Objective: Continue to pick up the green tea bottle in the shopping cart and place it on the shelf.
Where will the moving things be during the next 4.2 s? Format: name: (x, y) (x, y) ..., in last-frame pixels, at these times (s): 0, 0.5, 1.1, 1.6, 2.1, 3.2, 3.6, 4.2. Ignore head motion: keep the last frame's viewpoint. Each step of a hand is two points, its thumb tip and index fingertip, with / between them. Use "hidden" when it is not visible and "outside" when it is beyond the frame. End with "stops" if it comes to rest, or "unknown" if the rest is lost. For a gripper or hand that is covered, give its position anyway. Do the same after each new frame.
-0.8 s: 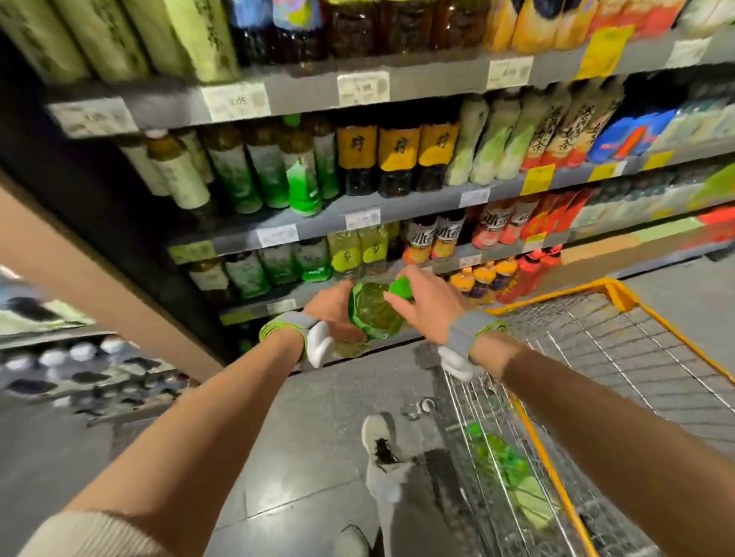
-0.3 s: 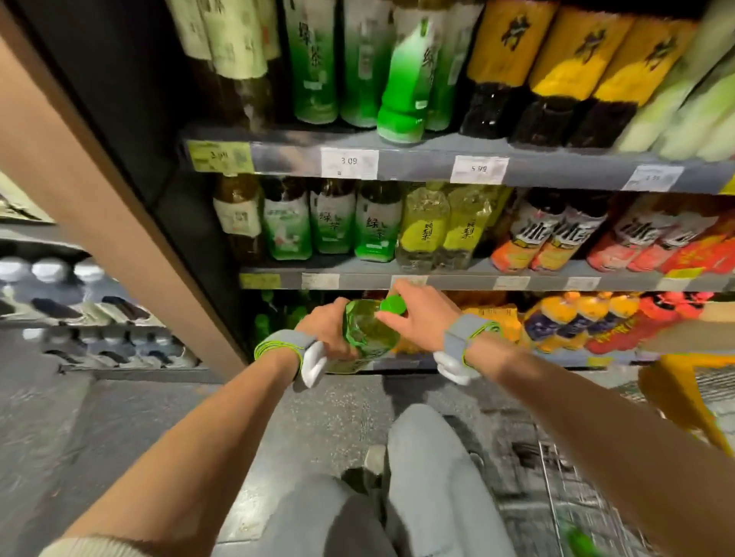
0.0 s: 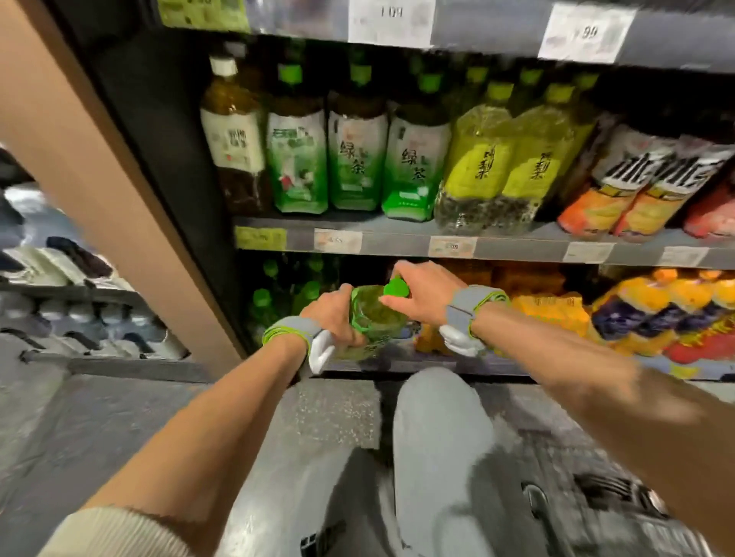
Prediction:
green tea bottle: (377, 314) (364, 330) (363, 317) (361, 313) (359, 301) (361, 295) (361, 295) hidden
left hand: (367, 342)/(352, 302) (360, 346)/(349, 310) (367, 330)/(351, 308) (367, 327)/(354, 337) (360, 316)/(355, 332) (344, 315)/(345, 329) (341, 297)/(344, 320) (450, 198)/(451, 239)
right hand: (378, 297)/(398, 286) (361, 312)/(376, 294) (360, 302)/(372, 287) (357, 295)/(369, 278) (355, 278)/(368, 265) (383, 300)/(378, 298) (389, 304)/(384, 312) (621, 220)/(611, 254)

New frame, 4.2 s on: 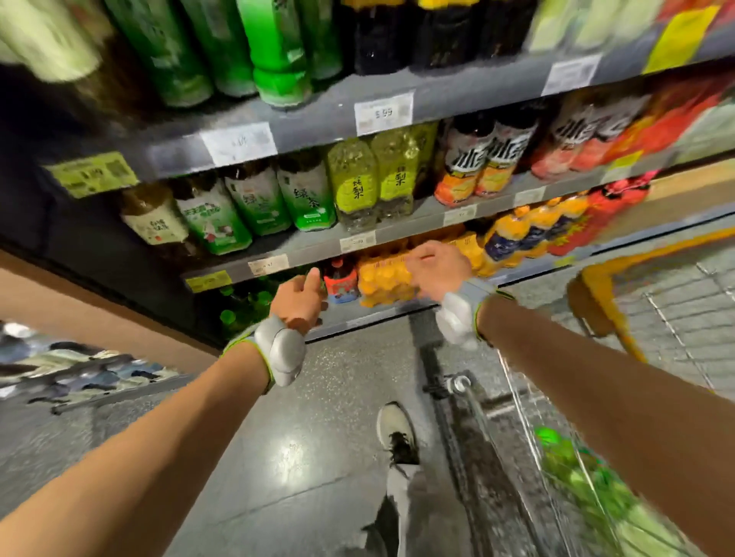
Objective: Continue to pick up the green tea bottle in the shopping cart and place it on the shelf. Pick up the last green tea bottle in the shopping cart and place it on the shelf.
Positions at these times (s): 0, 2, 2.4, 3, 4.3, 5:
green tea bottle: (609, 500) hidden hidden outside (334, 365) (323, 326)

